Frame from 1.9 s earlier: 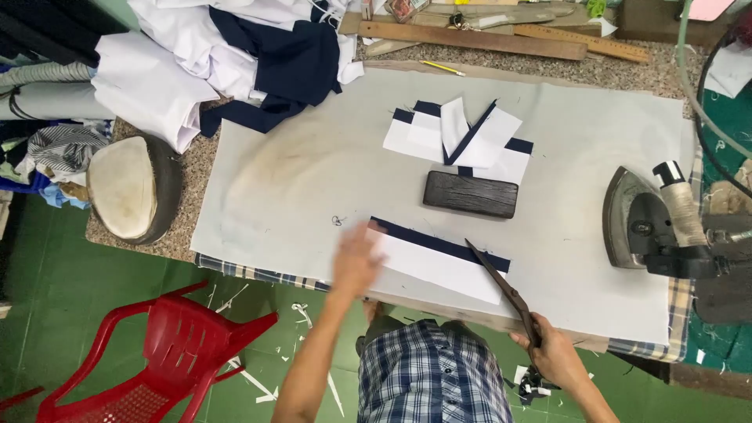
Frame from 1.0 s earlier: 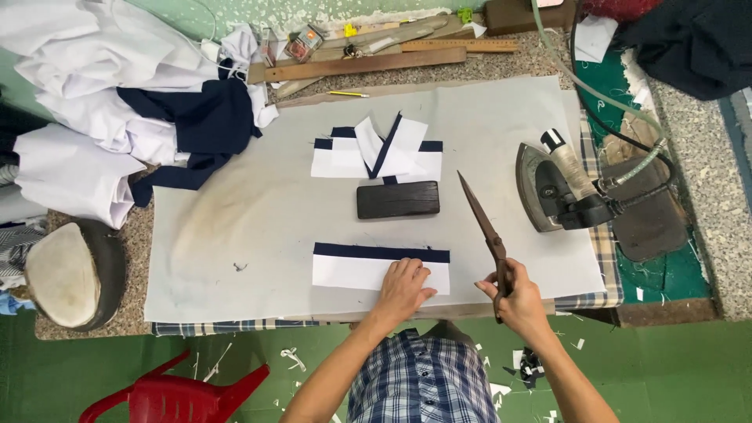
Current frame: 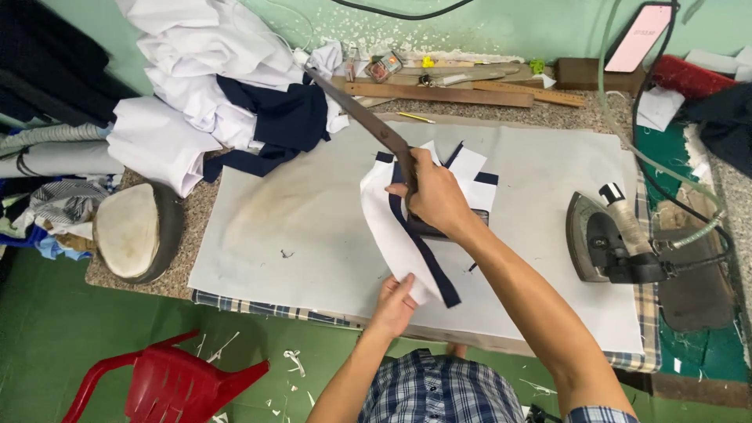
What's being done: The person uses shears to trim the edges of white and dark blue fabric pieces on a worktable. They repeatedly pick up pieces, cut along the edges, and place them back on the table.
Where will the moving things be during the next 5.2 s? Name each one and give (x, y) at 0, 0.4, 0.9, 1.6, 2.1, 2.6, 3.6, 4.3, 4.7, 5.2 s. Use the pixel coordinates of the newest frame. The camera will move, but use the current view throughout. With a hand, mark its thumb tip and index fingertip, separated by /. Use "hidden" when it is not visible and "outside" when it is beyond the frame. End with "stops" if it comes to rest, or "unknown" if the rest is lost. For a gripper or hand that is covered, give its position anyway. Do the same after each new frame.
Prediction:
large dark tailor's shears: (388, 139) (419, 228) (414, 226) (425, 316) (433, 314) (425, 312) (436, 321) (433, 315) (432, 310) (434, 309)
white fabric strip with navy edge: (405, 241) (385, 260) (384, 265) (365, 230) (370, 239) (368, 241) (369, 237) (373, 246) stops
left hand: (414, 271)/(418, 273) (377, 261)/(379, 254) (383, 266)/(382, 257) (357, 235)/(365, 221) (366, 245)/(371, 228) (365, 249)/(369, 232) (357, 236)/(366, 226) (361, 245)/(370, 235) stops
right hand: (390, 191)/(413, 160) (412, 276)/(423, 252) (402, 279)/(417, 253) (461, 347)/(426, 342) (469, 339)/(429, 347) (461, 342)/(422, 345) (476, 342)/(435, 354) (474, 339)/(432, 346) (468, 340)/(436, 343) (471, 339)/(439, 343)

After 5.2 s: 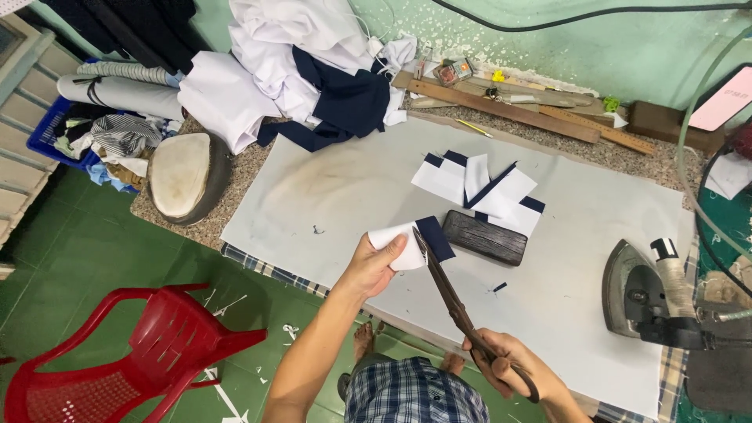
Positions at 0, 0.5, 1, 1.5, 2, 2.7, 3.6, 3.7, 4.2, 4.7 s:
large dark tailor's shears: (462, 320) (463, 325) (466, 325) (467, 324) (471, 333) (472, 333) (466, 333) (465, 331) (461, 325) (454, 331)
white fabric strip with navy edge: (410, 243) (408, 236) (413, 247) (413, 247) (406, 237) (418, 249) (412, 248) (413, 249) (411, 249) (394, 242)
left hand: (402, 240)/(411, 232) (400, 232)/(409, 222) (406, 241)/(415, 234) (406, 244)/(414, 235) (403, 237)/(407, 220) (421, 262)/(425, 249) (408, 240)/(414, 229) (409, 242)/(416, 230) (409, 247)/(412, 230) (389, 241)/(395, 223)
right hand: (497, 358)/(458, 354) (500, 365)/(456, 361) (506, 361)/(458, 358) (498, 363)/(463, 358) (513, 373)/(484, 383) (523, 368)/(465, 368) (523, 368)/(460, 372) (517, 367)/(459, 366) (501, 365)/(455, 361) (495, 367)/(467, 378)

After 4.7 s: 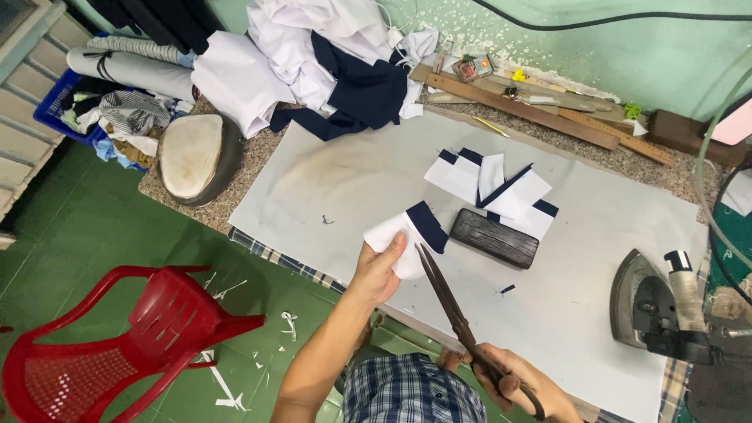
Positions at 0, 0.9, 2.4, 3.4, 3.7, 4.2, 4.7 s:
large dark tailor's shears: (462, 330) (415, 281) (419, 259) (416, 259) (416, 258) (410, 263) (426, 269)
white fabric strip with navy edge: (407, 237) (354, 208) (375, 180) (374, 182) (372, 182) (372, 175) (376, 176)
left hand: (401, 236)/(408, 218) (346, 201)/(353, 191) (360, 169)/(377, 166) (361, 167)/(375, 166) (363, 170)/(378, 170) (352, 158)/(373, 157) (357, 163)/(375, 159)
right hand: (503, 369)/(471, 378) (458, 306)/(415, 318) (461, 285)/(415, 301) (458, 285)/(413, 296) (460, 285)/(411, 296) (448, 292)/(412, 303) (442, 303)/(423, 305)

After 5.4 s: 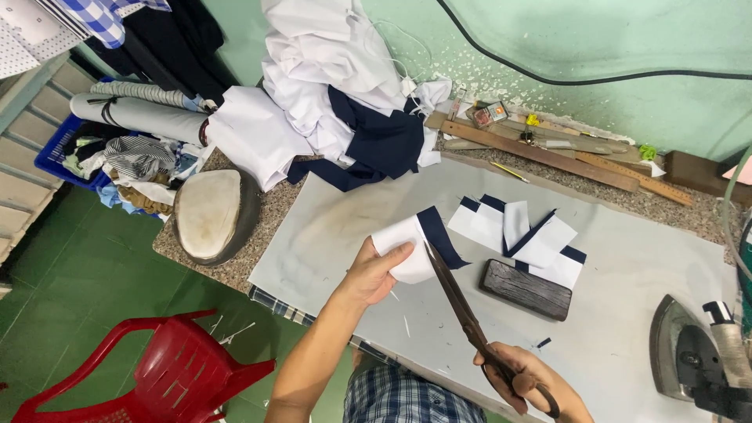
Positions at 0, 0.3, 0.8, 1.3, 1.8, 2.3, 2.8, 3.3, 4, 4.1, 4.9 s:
white fabric strip with navy edge: (415, 244) (414, 245) (416, 246) (421, 263) (414, 249) (416, 253) (416, 250) (415, 254) (410, 250) stops
left hand: (410, 247)/(416, 234) (410, 247)/(418, 234) (390, 229)/(407, 228) (398, 247)/(414, 244) (400, 235)/(411, 233) (402, 240)/(416, 236) stops
right hand: (538, 369)/(469, 371) (507, 365)/(473, 369) (526, 378)/(466, 376) (483, 361)/(465, 368) (536, 371)/(466, 376) (535, 368)/(465, 371) (493, 366)/(468, 365) (528, 369)/(463, 369) (531, 372)/(462, 373) (527, 373)/(462, 373) (519, 383)/(470, 373)

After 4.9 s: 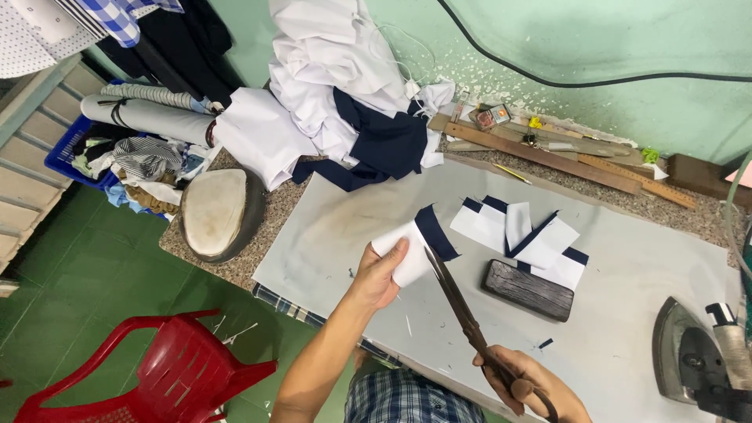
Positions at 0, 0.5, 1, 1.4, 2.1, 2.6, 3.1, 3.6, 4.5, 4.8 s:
left hand: (403, 241)/(413, 230) (395, 237)/(404, 226) (408, 252)/(418, 244) (399, 238)/(410, 233) (404, 244)/(416, 234) (404, 244)/(414, 235) (407, 256)/(417, 248) (399, 239)/(411, 230) (400, 242)/(410, 233) (406, 254)/(415, 245)
right hand: (520, 380)/(471, 370) (488, 369)/(473, 371) (488, 361)/(470, 363) (493, 364)/(471, 363) (518, 361)/(461, 361) (502, 370)/(470, 361) (517, 369)/(467, 365) (533, 365)/(464, 367) (486, 365)/(464, 364) (518, 364)/(461, 363)

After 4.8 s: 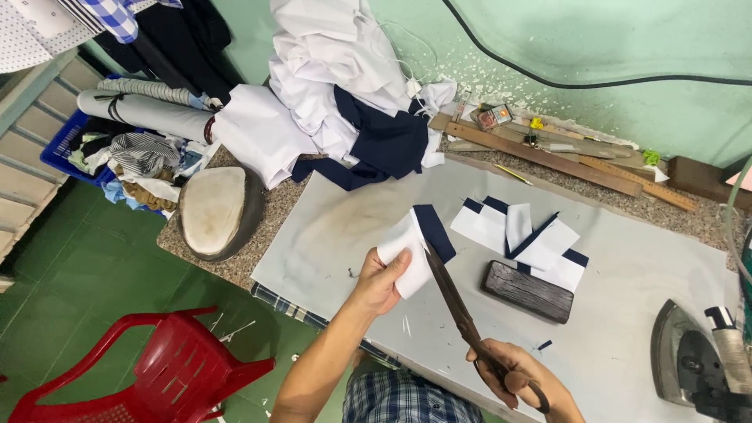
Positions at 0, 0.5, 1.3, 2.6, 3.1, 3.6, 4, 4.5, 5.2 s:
large dark tailor's shears: (466, 328) (463, 329) (463, 326) (520, 237) (515, 219) (460, 325) (463, 328) (463, 326) (459, 336)
white fabric strip with navy edge: (415, 248) (409, 251) (411, 248) (445, 281) (446, 286) (414, 239) (419, 252) (423, 263) (413, 248)
left hand: (406, 254)/(416, 245) (401, 243)/(411, 237) (403, 245)/(411, 236) (441, 259)/(450, 246) (441, 271)/(444, 267) (412, 231)/(419, 223) (415, 241)/(424, 236) (418, 250)/(427, 248) (404, 236)/(414, 233)
right hand: (519, 366)/(461, 364) (522, 367)/(459, 366) (479, 361)/(462, 357) (467, 298)/(492, 266) (475, 273)/(493, 249) (484, 369)/(454, 360) (496, 366)/(454, 362) (483, 357)/(459, 358) (498, 384)/(456, 372)

